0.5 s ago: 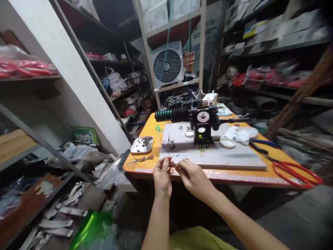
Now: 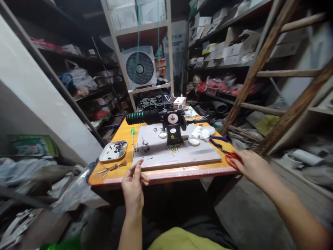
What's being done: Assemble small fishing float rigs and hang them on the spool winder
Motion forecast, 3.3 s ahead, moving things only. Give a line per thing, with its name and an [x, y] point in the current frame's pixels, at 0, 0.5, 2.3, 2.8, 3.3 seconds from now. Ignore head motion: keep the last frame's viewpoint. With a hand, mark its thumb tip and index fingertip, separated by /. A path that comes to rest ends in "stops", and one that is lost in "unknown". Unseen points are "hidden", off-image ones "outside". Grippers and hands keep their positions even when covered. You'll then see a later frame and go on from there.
red-handled scissors: [231, 158] [174, 182] hidden hidden hidden
fishing line rig with small black fittings: [139, 164] [137, 167] [135, 166] [135, 169] [136, 170]
left hand: [141, 163]/[141, 162] [134, 164]/[139, 166] [134, 165]/[136, 166] [134, 167]/[138, 169] [136, 170]/[138, 166]
right hand: [229, 156]/[229, 155] [171, 193]/[165, 174] unknown

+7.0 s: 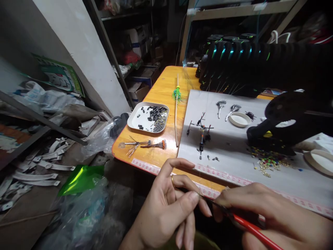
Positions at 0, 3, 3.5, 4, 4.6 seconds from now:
fishing line rig with small black fittings: [199, 194] hidden hidden [195, 149] [204, 160]

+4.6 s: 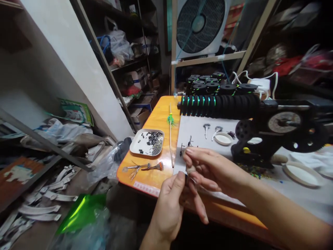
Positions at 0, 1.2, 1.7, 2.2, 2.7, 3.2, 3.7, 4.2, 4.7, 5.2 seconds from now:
fishing line rig with small black fittings: [186, 177] [182, 165] [181, 150] [186, 162] [184, 176] [184, 184] [184, 187] [185, 189] [179, 169] [188, 158]
left hand: [182, 171]/[196, 192] [181, 174]/[194, 167] [182, 153]/[191, 163] [186, 165]/[197, 179] [183, 180]/[197, 200] [180, 189]/[193, 203] [180, 193]/[194, 209] [180, 197]/[196, 216] [179, 177]/[179, 166] [188, 159]/[191, 166]
right hand: [187, 149]/[188, 164] [188, 153]/[177, 160] [186, 138]/[173, 144] [184, 137]/[194, 154] [184, 136]/[194, 154] [184, 139]/[192, 156] [184, 139]/[192, 156] [185, 139]/[193, 157] [184, 144]/[174, 152] [189, 139]/[189, 155]

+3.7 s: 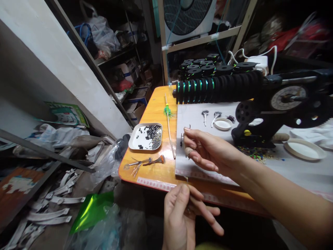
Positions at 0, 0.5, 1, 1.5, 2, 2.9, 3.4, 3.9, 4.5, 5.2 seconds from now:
fishing line rig with small black fittings: [187, 178] [189, 180] [181, 161] [189, 149] [191, 164] [188, 158] [177, 148] [196, 155] [200, 172] [195, 182]
left hand: [183, 184]/[200, 198] [184, 188]/[202, 206] [182, 169]/[180, 157] [189, 150]/[193, 157] [194, 171]/[197, 182] [186, 161]/[189, 170] [171, 168]/[172, 156] [201, 163]/[210, 171] [201, 197]/[233, 225] [187, 164]/[203, 161]
right hand: [183, 129]/[192, 146] [184, 129]/[193, 147] [183, 135]/[173, 144] [188, 129]/[189, 146] [188, 129]/[196, 144] [186, 129]/[193, 146] [180, 123]/[178, 124] [196, 131]/[200, 150] [196, 135]/[203, 154] [198, 138]/[188, 150]

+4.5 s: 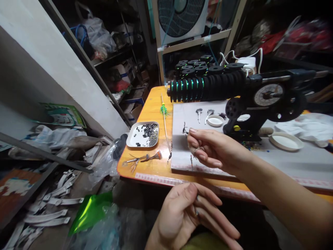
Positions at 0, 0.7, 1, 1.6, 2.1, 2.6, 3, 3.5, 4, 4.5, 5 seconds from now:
fishing line rig with small black fittings: [191, 162] [187, 171] [191, 156] [190, 171] [191, 180] [191, 184] [192, 189] [183, 161] [190, 166] [191, 171] [181, 155]
left hand: [193, 184]/[220, 205] [181, 156]/[195, 153] [190, 155]/[200, 168] [187, 176]/[208, 198] [185, 184]/[206, 205] [186, 188]/[208, 209] [186, 191]/[209, 213] [178, 160]/[177, 152] [190, 164]/[194, 177] [191, 172]/[197, 184] [176, 170]/[168, 156]
right hand: [188, 130]/[195, 146] [189, 132]/[181, 143] [187, 132]/[182, 146] [184, 134]/[196, 150] [185, 135]/[194, 152] [185, 135]/[194, 152] [187, 135]/[196, 152] [183, 142]/[178, 151] [185, 132]/[194, 147] [185, 132]/[192, 148] [185, 119]/[179, 111]

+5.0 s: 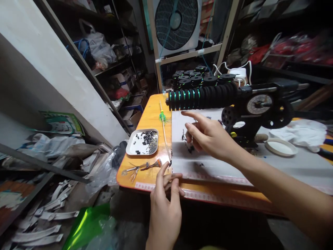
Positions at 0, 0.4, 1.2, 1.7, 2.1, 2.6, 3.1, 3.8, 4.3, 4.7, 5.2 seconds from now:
fishing line rig with small black fittings: [181, 163] [189, 155] [199, 171] [199, 171] [193, 163] [196, 170] [196, 182] [192, 201] stops
left hand: [177, 178]/[168, 164] [180, 178]/[177, 159] [201, 192]/[228, 216] [203, 197]/[231, 217] [190, 162]/[205, 170] [195, 171]/[210, 191] [192, 186]/[219, 200] [186, 208]/[186, 203] [188, 212]/[187, 208] stops
right hand: [184, 127]/[178, 120] [190, 135]/[193, 152] [193, 143]/[202, 160] [195, 144]/[200, 161] [195, 145]/[184, 154] [190, 140]/[203, 158] [192, 136]/[204, 156] [189, 184]/[193, 193] [189, 181]/[190, 193] [190, 175]/[191, 188] [192, 189]/[188, 193]

